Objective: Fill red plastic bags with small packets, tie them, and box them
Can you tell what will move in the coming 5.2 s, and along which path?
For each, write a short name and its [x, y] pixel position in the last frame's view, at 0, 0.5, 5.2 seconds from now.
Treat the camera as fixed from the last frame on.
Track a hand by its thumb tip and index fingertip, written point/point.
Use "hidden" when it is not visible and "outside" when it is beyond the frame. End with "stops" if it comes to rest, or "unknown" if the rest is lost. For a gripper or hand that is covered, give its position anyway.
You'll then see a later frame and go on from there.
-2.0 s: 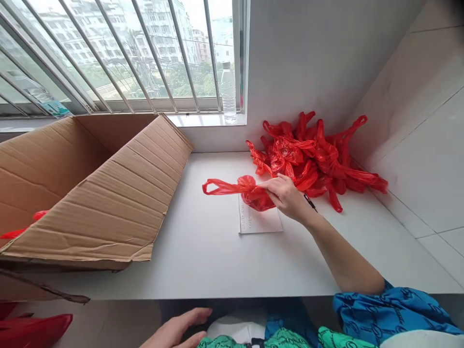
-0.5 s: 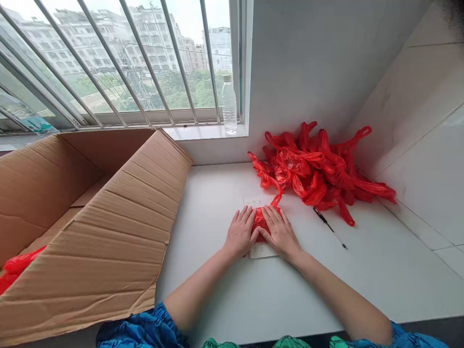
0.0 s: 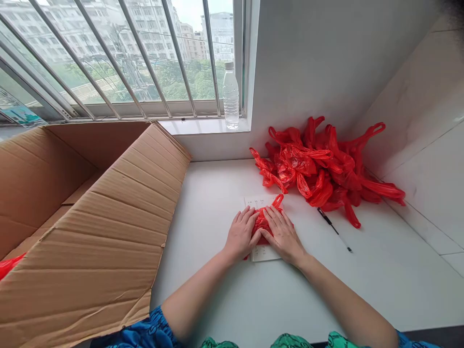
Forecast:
red plastic bag: [262, 221] [255, 228] [20, 288]
red plastic bag: [268, 171] [268, 171] [255, 217]
left hand: [259, 228]/[260, 215] [250, 210]/[250, 218] unknown
right hand: [263, 231]/[263, 209] [275, 226]/[273, 217] [274, 217]/[271, 216]

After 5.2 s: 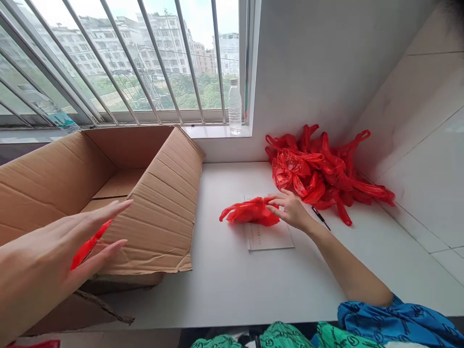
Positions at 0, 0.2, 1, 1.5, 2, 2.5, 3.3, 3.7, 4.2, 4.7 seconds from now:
red plastic bag: [254, 212] [256, 213] [254, 208] [258, 207] [260, 213] [261, 220] [265, 207] [264, 210] stops
right hand: [268, 206]/[266, 207] [279, 206]/[278, 209] [280, 216]/[278, 205] [283, 212]/[282, 210] [277, 213]/[275, 211] [270, 218]/[269, 221] [267, 217]/[266, 199] [268, 222]/[264, 204] stops

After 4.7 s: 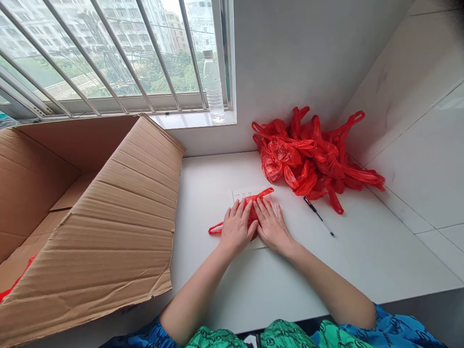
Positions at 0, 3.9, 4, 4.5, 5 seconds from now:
red plastic bag: [252, 214] [12, 263] stops
red plastic bag: [281, 151] [281, 151] [281, 151] [275, 154] [253, 175]
right hand: [258, 221]/[252, 202] [255, 215]/[250, 214] [261, 201]/[257, 200] [274, 158]/[276, 153] [275, 162]/[268, 163]

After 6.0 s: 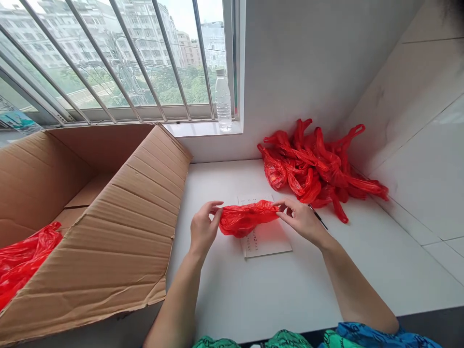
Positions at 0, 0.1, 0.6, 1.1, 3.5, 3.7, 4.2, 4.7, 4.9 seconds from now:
red plastic bag: [246, 217] [246, 217] [251, 218] [251, 222] [260, 231] stops
left hand: [221, 209]/[223, 205] [223, 210]/[225, 203] [240, 220]/[243, 215] [234, 214]/[232, 218] [249, 237]/[241, 242] [246, 233]/[241, 243] [238, 238]/[240, 242] [234, 251]/[239, 250] [228, 255]/[234, 256]
right hand: [279, 212]/[275, 209] [276, 215]/[273, 211] [267, 217]/[263, 214] [270, 209]/[269, 211] unknown

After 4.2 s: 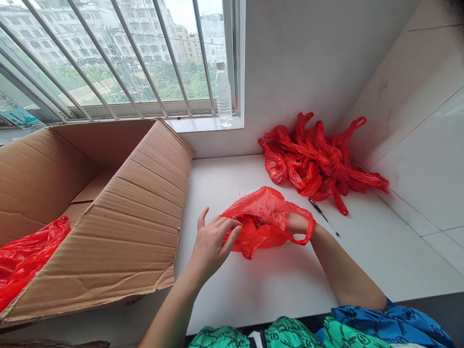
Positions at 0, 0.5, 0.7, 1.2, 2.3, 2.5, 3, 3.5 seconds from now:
red plastic bag: [260, 221] [262, 218] [261, 215] [249, 209] [263, 210] [260, 213] [254, 220] [250, 219]
left hand: [239, 228]/[241, 232] [236, 240]/[241, 239] [230, 242]/[236, 243] [206, 199]/[212, 197] [265, 194]/[245, 156] [258, 197]/[254, 177] [246, 185]/[258, 192] [215, 187]/[222, 186]
right hand: [261, 223]/[255, 221] [290, 217]/[276, 207] [307, 214]/[302, 199] [272, 173]/[280, 144] [260, 170]/[244, 175] [265, 167]/[254, 176] [255, 195]/[257, 194] [290, 226]/[303, 232]

